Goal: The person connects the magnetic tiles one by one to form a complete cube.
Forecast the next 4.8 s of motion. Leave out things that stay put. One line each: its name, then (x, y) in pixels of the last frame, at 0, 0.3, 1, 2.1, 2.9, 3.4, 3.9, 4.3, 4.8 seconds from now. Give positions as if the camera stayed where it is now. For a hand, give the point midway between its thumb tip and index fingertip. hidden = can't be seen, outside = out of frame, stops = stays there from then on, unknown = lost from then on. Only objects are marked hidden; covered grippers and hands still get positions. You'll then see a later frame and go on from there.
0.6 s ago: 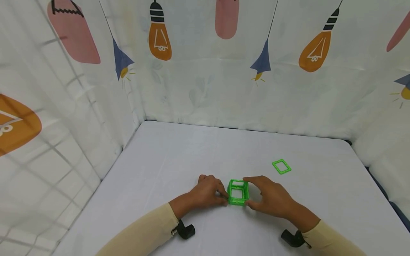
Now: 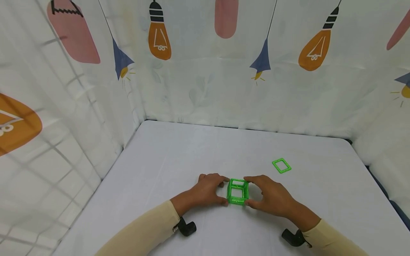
green square magnetic tile: (281, 166) (281, 166) (281, 166) (282, 166) (273, 167) (269, 170) (265, 173) (260, 175) (255, 179)
right hand: (239, 193) (241, 191) (273, 166) (281, 168) (275, 166) (270, 168) (265, 170) (260, 173) (254, 176)

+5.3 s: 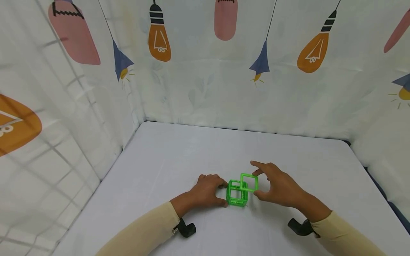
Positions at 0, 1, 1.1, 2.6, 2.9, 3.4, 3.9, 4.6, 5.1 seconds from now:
green square magnetic tile: (249, 183) (244, 186) (243, 186) (238, 189) stops
right hand: (248, 179) (242, 183) (241, 183) (237, 187) stops

